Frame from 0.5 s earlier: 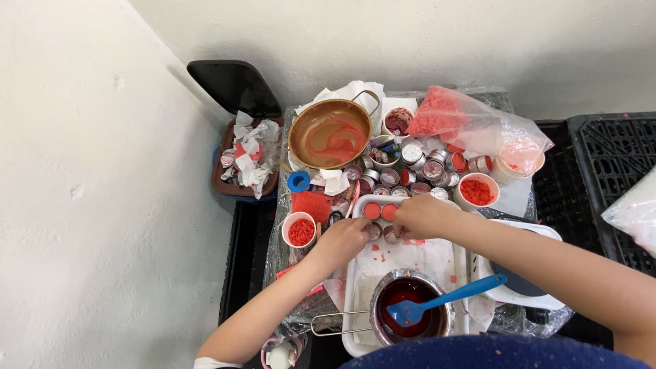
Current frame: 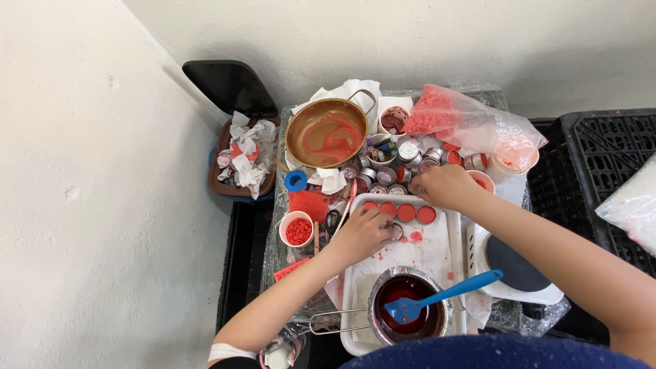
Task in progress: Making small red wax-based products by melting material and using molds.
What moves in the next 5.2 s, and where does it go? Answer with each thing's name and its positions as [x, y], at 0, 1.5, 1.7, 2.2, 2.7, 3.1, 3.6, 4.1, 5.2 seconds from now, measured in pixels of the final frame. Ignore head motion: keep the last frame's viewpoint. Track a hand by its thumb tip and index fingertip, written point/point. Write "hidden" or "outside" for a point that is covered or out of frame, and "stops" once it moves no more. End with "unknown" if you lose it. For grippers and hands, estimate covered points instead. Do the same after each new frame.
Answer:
blue silicone spatula: [443, 295] [443, 295] [443, 295] [443, 295] [443, 295] [443, 295] [443, 295] [443, 295] [439, 324]
small empty metal tin: [394, 232] [394, 252] [394, 252] [394, 254] [387, 257] stops
small empty metal tin: hidden [426, 169] [423, 225] [420, 261] [420, 261] [420, 261] [407, 253] [412, 257] [416, 269]
small empty metal tin: hidden [425, 186] [425, 186] [425, 186] [422, 183] [425, 183] [444, 244] [434, 259] [438, 274]
left hand: [386, 242]/[390, 235] [365, 260]/[369, 255] [363, 264]/[365, 260] [369, 260]/[385, 251] [372, 257]/[387, 252] [372, 250]/[380, 245] [393, 253]/[409, 256] [399, 252]/[402, 258] [358, 359]/[362, 344]
right hand: [420, 194]/[414, 188] [449, 192]/[432, 184] [445, 220]/[431, 223] [443, 250]/[425, 250] [446, 192]/[435, 186] [445, 184]/[430, 181] [461, 247]/[454, 245] [449, 261]/[443, 260] [451, 342]/[452, 333]

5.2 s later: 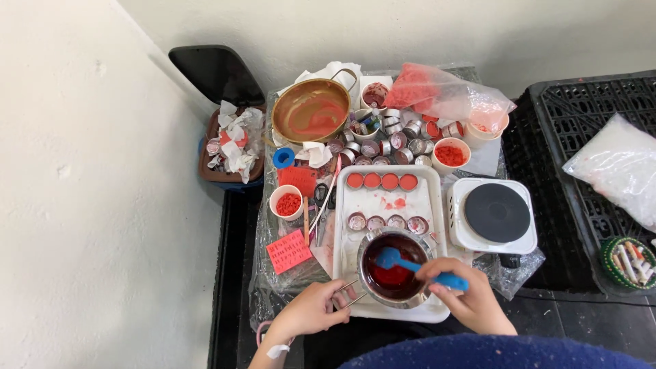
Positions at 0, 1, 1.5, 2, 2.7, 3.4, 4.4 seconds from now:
steel melting pot with wire handle: [395, 268] [378, 217] [378, 219] [379, 222] [387, 224] [386, 222] [390, 228]
blue silicone spatula: [420, 270] [433, 236] [425, 228] [429, 239] [430, 237] [434, 243] [433, 247]
left hand: [349, 312]/[352, 300] [361, 277]/[345, 282] [361, 277]/[347, 285] [362, 278]/[349, 286] [368, 280]/[357, 285] [368, 279]/[356, 284] [373, 284]/[361, 289]
right hand: [432, 285]/[432, 276] [447, 229]/[439, 241] [442, 226]/[435, 234] [437, 234]/[431, 243] [447, 235]/[440, 240] [450, 243]/[442, 250] [436, 245]/[434, 245]

